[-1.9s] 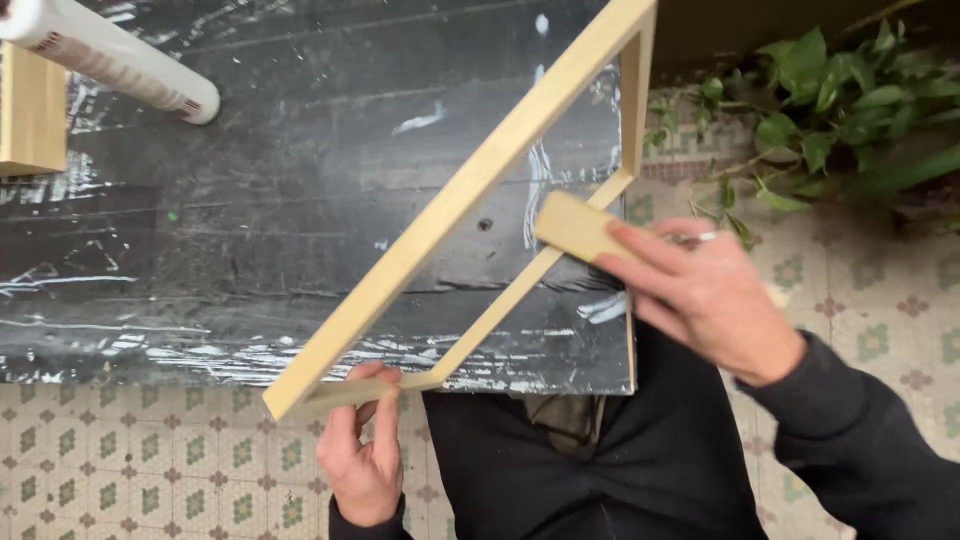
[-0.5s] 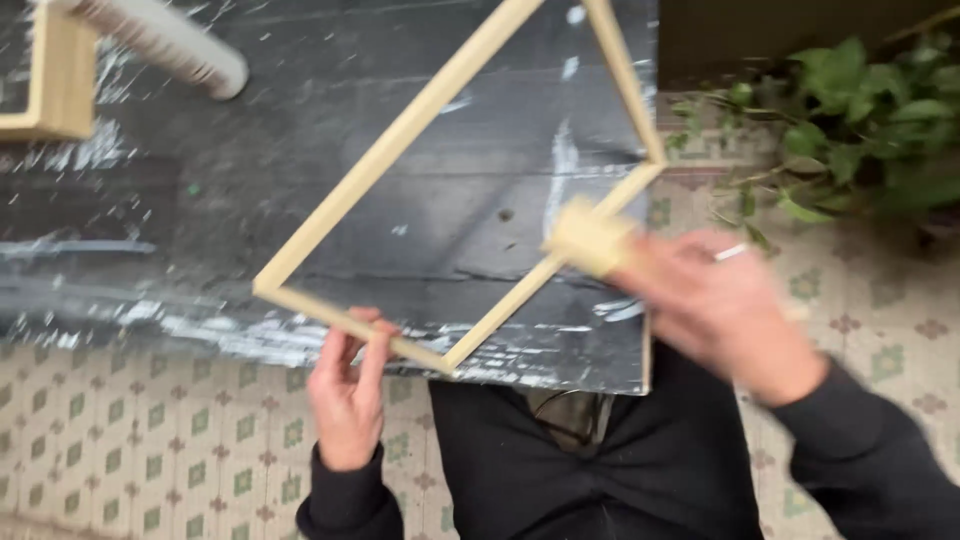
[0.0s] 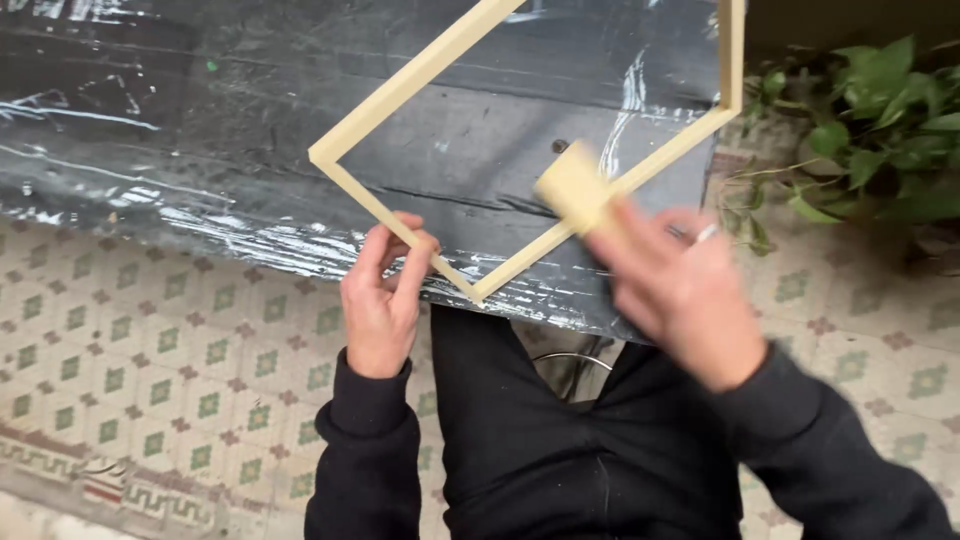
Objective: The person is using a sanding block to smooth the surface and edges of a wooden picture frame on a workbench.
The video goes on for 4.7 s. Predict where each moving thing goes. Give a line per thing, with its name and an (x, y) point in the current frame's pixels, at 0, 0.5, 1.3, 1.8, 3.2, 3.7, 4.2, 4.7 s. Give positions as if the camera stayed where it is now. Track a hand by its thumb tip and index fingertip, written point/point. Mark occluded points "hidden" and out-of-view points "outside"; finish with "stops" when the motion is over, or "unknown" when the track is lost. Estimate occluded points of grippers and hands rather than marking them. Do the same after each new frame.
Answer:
light wooden picture frame: (547, 98) (537, 119) (540, 140) (521, 142) (524, 143) (534, 143) (531, 130) (535, 106)
long wooden sanding block: (633, 249) (667, 265) (567, 304) (579, 298) (539, 330) (538, 322) (540, 341) (669, 265)
left hand: (428, 243)/(421, 222) (431, 245)/(418, 219) (443, 258)/(426, 226) (437, 255)/(414, 223) (444, 265)/(422, 232) (452, 260)/(428, 224) (441, 261)/(419, 226) (433, 236)/(427, 208)
right hand: (641, 276)/(616, 222) (646, 294)/(615, 245) (571, 331)/(535, 282) (562, 339)/(531, 295) (534, 365)/(511, 320) (533, 355)/(512, 310) (546, 370)/(512, 321) (650, 298)/(640, 236)

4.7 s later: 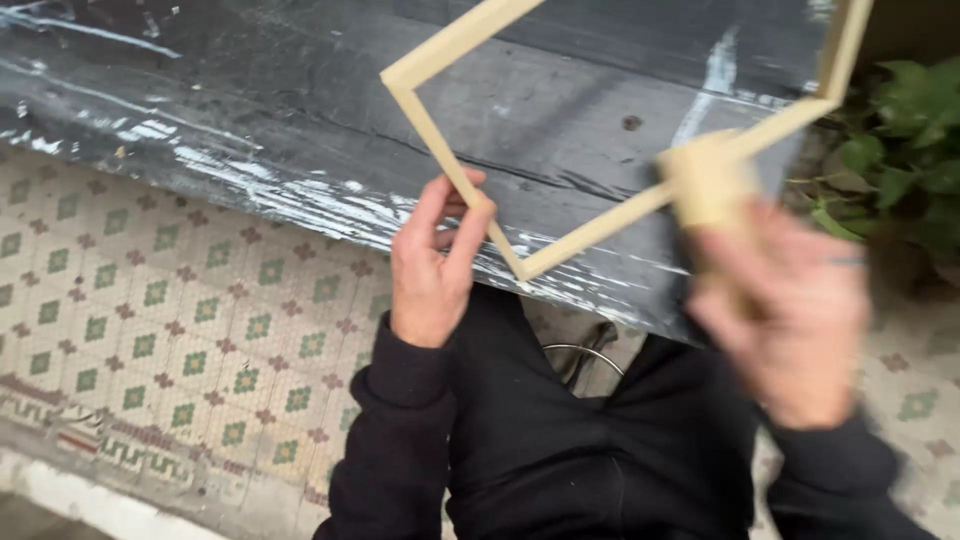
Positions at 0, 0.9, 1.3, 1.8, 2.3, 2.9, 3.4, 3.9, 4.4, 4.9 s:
light wooden picture frame: (622, 75) (668, 147) (644, 133) (596, 111) (580, 119) (569, 137) (571, 124) (568, 131) stops
long wooden sanding block: (738, 267) (643, 315) (716, 270) (716, 272) (818, 195) (825, 177) (842, 166) (858, 167) (873, 156) (863, 191)
left hand: (487, 211)/(481, 179) (500, 265)/(488, 237) (491, 263)/(477, 231) (466, 248)/(457, 215) (449, 261)/(438, 233) (440, 267)/(429, 236) (438, 273)/(425, 243) (434, 278)/(422, 248) (434, 272)/(420, 242) (438, 270)/(425, 242)
right hand: (708, 300)/(714, 233) (632, 365)/(608, 300) (693, 314)/(676, 248) (693, 326)/(673, 254) (776, 265)/(764, 193) (807, 229)/(815, 155) (800, 211)/(804, 150) (811, 214)/(814, 148) (811, 202)/(816, 155) (790, 253)/(789, 192)

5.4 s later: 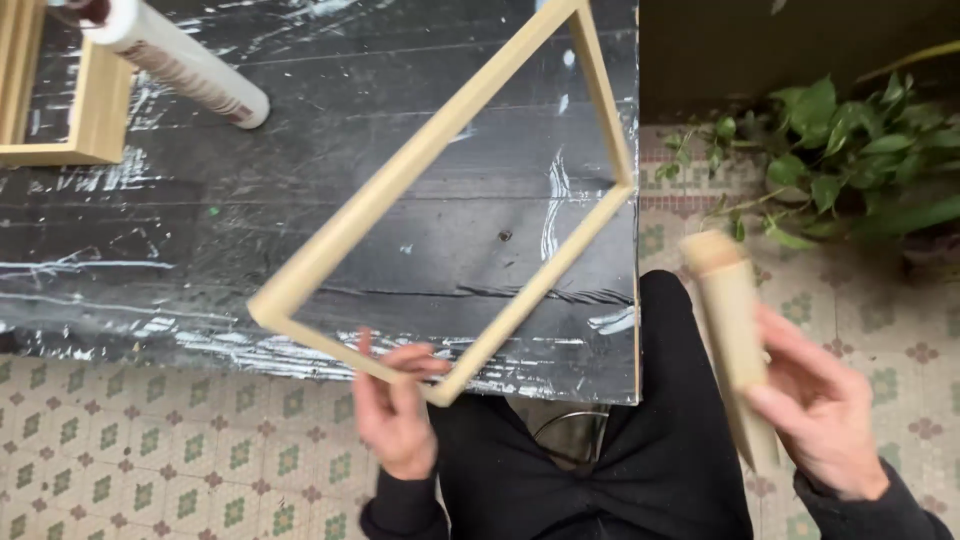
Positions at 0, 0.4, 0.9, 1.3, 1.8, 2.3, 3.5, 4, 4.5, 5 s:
light wooden picture frame: (473, 218) (336, 353) (489, 297) (408, 359) (499, 253) (504, 264) (510, 264) (510, 253) (506, 249) (529, 246)
long wooden sanding block: (735, 349) (630, 388) (537, 367) (513, 344) (523, 343) (542, 329) (532, 331) (543, 374) (552, 328) (614, 295)
left hand: (403, 365)/(364, 324) (258, 360)/(242, 295) (456, 279)/(460, 261) (408, 458)/(281, 344) (444, 361)/(413, 334) (440, 362)/(410, 338) (442, 363)/(413, 338) (441, 362)/(412, 337) (445, 363)/(424, 347) (447, 360)/(428, 345)
right hand: (741, 394)/(741, 332) (637, 432)/(616, 381) (531, 390)/(495, 360) (526, 383)/(504, 356) (524, 372)/(490, 334) (535, 372)/(495, 335) (530, 377)/(486, 336) (557, 395)/(514, 353) (559, 363)/(520, 319) (600, 330)/(558, 293)

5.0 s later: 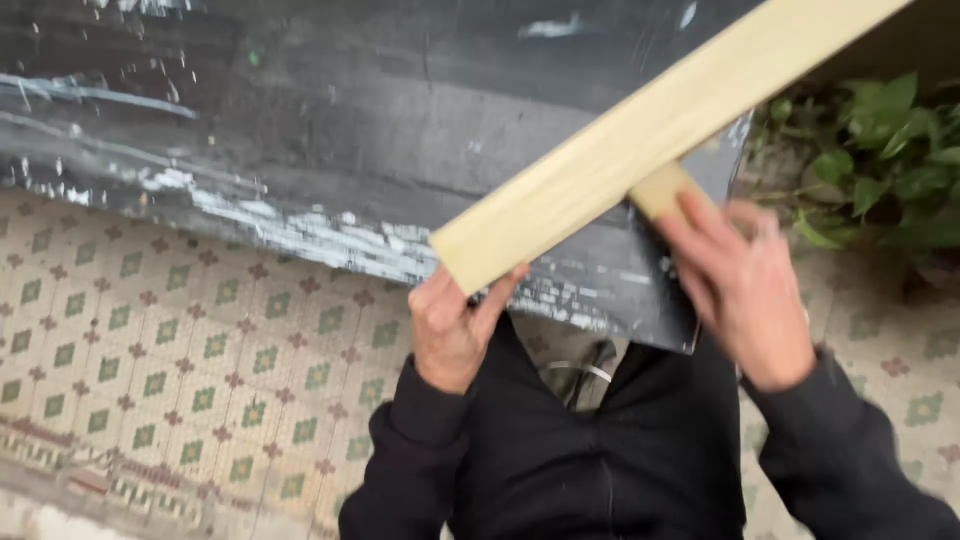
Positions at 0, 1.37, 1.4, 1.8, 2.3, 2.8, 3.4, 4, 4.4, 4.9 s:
light wooden picture frame: (638, 150) (527, 115) (522, 97) (478, 35) (474, 46) (467, 50) (491, 57) (503, 60) (505, 60) (525, 116)
long wooden sanding block: (698, 228) (694, 229) (707, 217) (676, 201) (696, 185) (715, 186) (690, 198) (671, 206) (630, 219) (619, 255)
left hand: (511, 265)/(495, 243) (495, 248)/(481, 218) (488, 244)/(474, 214) (467, 210)/(460, 193) (452, 207)/(447, 188) (450, 207)/(444, 190) (462, 203)/(452, 184) (464, 200)/(454, 182) (471, 205)/(461, 189) (471, 193)/(461, 171)
right hand: (667, 265)/(638, 215) (669, 253)/(641, 207) (670, 246)/(644, 201) (674, 248)/(645, 198) (665, 221)/(640, 177) (673, 218)/(644, 178) (654, 238)/(616, 194) (630, 238)/(599, 196) (618, 255)/(575, 207) (611, 297)/(575, 248)

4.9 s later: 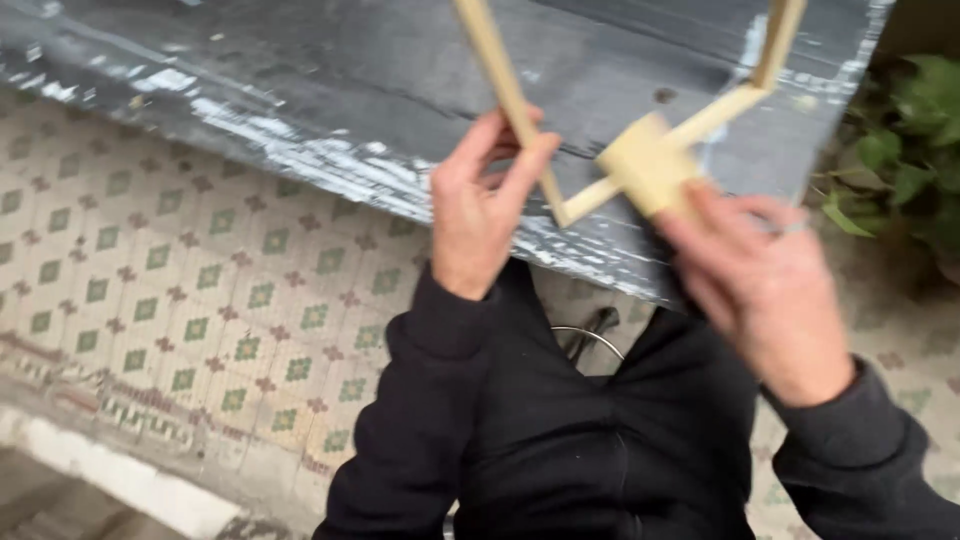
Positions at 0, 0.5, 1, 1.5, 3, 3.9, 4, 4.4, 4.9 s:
light wooden picture frame: (630, 45) (619, 36) (636, 32) (642, 23) (507, 120) (685, 197) (678, 215) (669, 166) (653, 179)
long wooden sanding block: (702, 228) (643, 271) (629, 249) (632, 249) (871, 328) (826, 393) (811, 393) (773, 329) (801, 296)
left hand: (547, 134)/(535, 107) (550, 144)/(536, 110) (553, 146)/(541, 113) (554, 141)/(540, 107) (510, 261)/(506, 247) (709, 355)/(756, 335) (710, 360)/(758, 341) (707, 330)/(739, 306) (735, 333)/(783, 288)
right hand: (680, 274)/(654, 214) (633, 296)/(615, 242) (617, 287)/(605, 235) (616, 282)/(608, 230) (891, 365)/(888, 320) (870, 393)/(844, 330) (852, 381)/(838, 320) (779, 330)/(799, 280) (807, 283)/(841, 228)

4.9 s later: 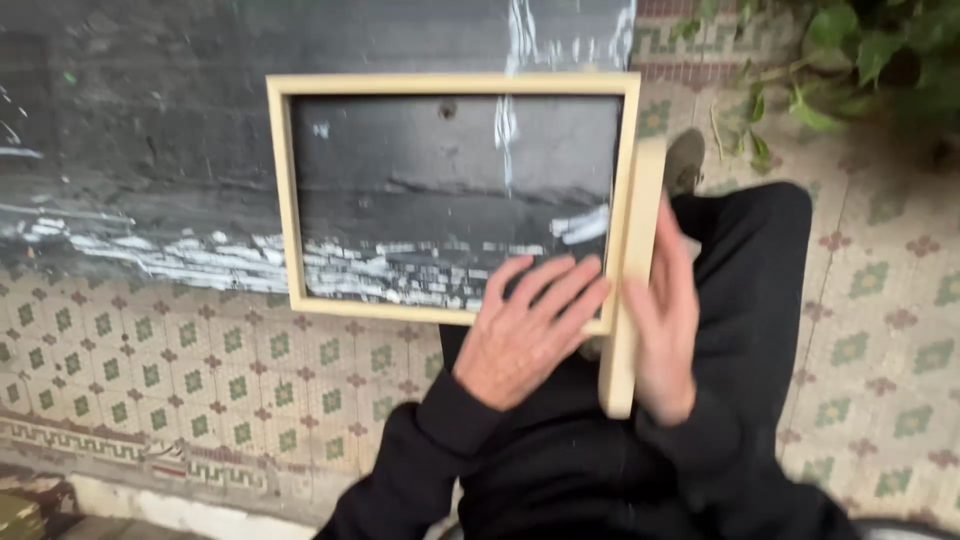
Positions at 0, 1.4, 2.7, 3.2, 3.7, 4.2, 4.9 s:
light wooden picture frame: (453, 202) (448, 195) (446, 204) (443, 200) (463, 192) (477, 206) (475, 195)
long wooden sanding block: (634, 278) (649, 151) (650, 133) (651, 75) (649, 150) (659, 275) (663, 65)
right hand: (631, 265)/(662, 195) (644, 161)/(678, 89) (658, 139)/(689, 49) (648, 102)/(684, 18) (645, 176)/(678, 97) (643, 251)/(670, 177) (650, 114)/(691, 29)

